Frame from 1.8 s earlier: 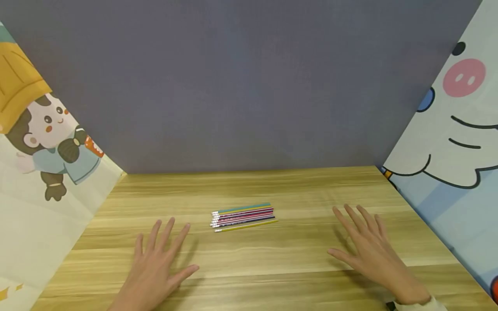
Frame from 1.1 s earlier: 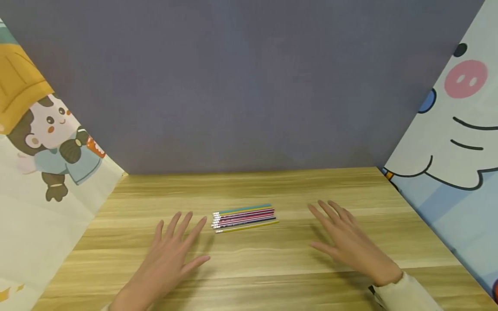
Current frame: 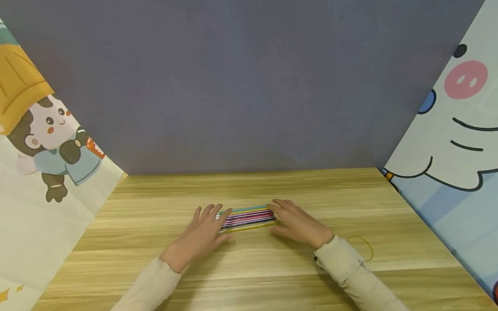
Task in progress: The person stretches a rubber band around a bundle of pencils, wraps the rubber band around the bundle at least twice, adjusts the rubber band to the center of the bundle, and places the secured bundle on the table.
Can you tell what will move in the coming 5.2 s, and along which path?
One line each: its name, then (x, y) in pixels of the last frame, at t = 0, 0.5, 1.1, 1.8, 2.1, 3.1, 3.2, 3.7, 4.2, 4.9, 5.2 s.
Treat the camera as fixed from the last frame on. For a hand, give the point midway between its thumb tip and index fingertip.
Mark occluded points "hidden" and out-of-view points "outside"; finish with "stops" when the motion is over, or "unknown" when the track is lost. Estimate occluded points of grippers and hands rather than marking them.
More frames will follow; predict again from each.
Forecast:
bundle of striped pencils: (246, 219) (247, 218) (247, 220) (249, 226) (249, 227) (253, 227) (256, 228) (264, 230) (265, 226) (266, 232) (264, 231)
left hand: (233, 225) (235, 223) (233, 225) (233, 232) (234, 234) (237, 239) (241, 241) (262, 251) (270, 244) (277, 245) (275, 241)
right hand: (271, 219) (266, 214) (268, 220) (272, 228) (272, 230) (278, 231) (280, 231) (280, 216) (278, 192) (273, 194) (273, 196)

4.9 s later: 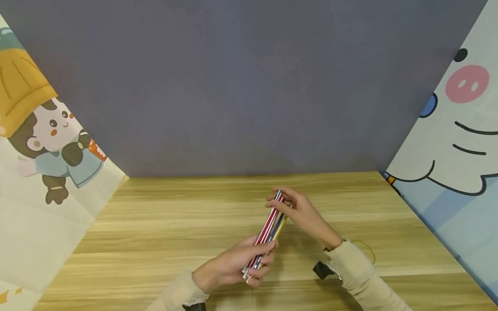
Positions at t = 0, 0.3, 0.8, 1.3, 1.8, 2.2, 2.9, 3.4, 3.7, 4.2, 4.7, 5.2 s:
bundle of striped pencils: (266, 235) (264, 234) (265, 238) (264, 237) (256, 246) (252, 244) (253, 246) (255, 246) (254, 248) (250, 244) stops
left hand: (277, 248) (275, 244) (275, 250) (274, 250) (275, 254) (274, 247) (276, 244) (278, 239) (278, 241) (271, 239) (271, 239) (272, 234)
right hand: (274, 197) (274, 199) (273, 201) (278, 209) (268, 217) (263, 208) (260, 208) (261, 208) (261, 209) (272, 209) (337, 231) (376, 250)

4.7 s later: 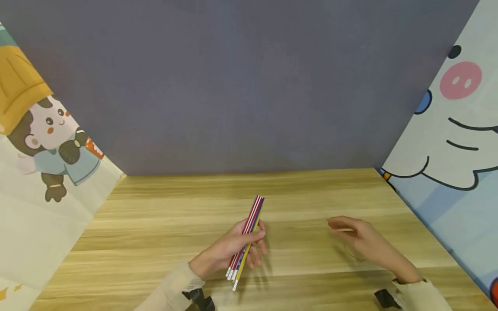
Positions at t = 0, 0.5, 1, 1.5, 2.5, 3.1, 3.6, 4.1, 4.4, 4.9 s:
bundle of striped pencils: (247, 239) (247, 237) (249, 239) (249, 241) (249, 240) (252, 246) (252, 246) (253, 251) (253, 247) (249, 242)
yellow rubber band: (354, 250) (356, 246) (351, 247) (348, 240) (328, 238) (275, 230) (272, 219) (266, 213) (265, 220) (268, 216)
left hand: (268, 234) (269, 230) (271, 231) (272, 233) (272, 235) (277, 240) (276, 241) (278, 249) (275, 249) (270, 242)
right hand: (333, 226) (371, 245) (364, 242) (353, 231) (337, 236) (284, 224) (272, 214) (269, 213) (266, 222) (270, 223)

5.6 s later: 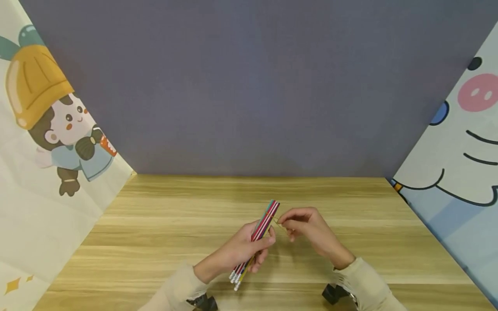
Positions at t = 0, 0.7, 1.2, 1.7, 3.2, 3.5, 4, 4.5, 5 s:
bundle of striped pencils: (256, 243) (256, 242) (255, 242) (256, 246) (248, 234) (253, 241) stops
yellow rubber band: (277, 221) (276, 231) (280, 228) (280, 232) (272, 216) (273, 218) (275, 219) (276, 217) (278, 221)
left hand: (277, 241) (274, 244) (276, 240) (273, 251) (265, 238) (274, 241) stops
right hand: (283, 223) (283, 247) (284, 229) (286, 235) (273, 233) (274, 235) (281, 231) (285, 222) (280, 231)

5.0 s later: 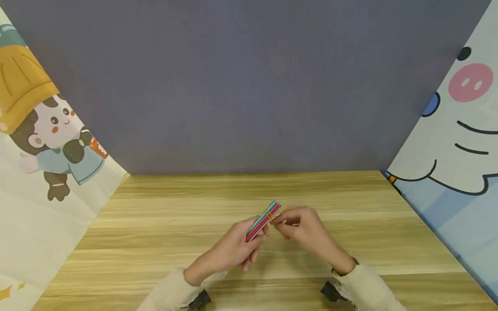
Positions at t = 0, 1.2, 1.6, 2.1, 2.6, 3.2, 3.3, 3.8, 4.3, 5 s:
bundle of striped pencils: (251, 238) (247, 248) (239, 238) (245, 241) (255, 212) (255, 212) (255, 212) (255, 214) (256, 213) (260, 217)
yellow rubber band: (272, 219) (273, 236) (266, 226) (272, 228) (287, 204) (284, 207) (284, 207) (283, 211) (282, 212) (281, 217)
left hand: (271, 240) (253, 246) (247, 237) (257, 245) (240, 195) (229, 194) (231, 194) (229, 195) stops
right hand: (275, 228) (279, 240) (268, 238) (270, 225) (288, 202) (285, 205) (285, 205) (285, 210) (287, 213) (287, 219)

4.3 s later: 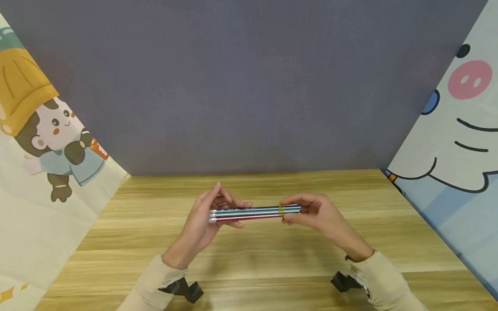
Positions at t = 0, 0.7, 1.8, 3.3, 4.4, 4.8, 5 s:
bundle of striped pencils: (255, 213) (259, 216) (263, 230) stops
yellow rubber band: (282, 212) (281, 216) (282, 229) (276, 228) stops
left hand: (226, 195) (228, 198) (239, 206) (241, 203) (245, 208) (242, 206) (246, 209)
right hand: (287, 212) (287, 218) (273, 232) (274, 235) (268, 236) (273, 232) (271, 232)

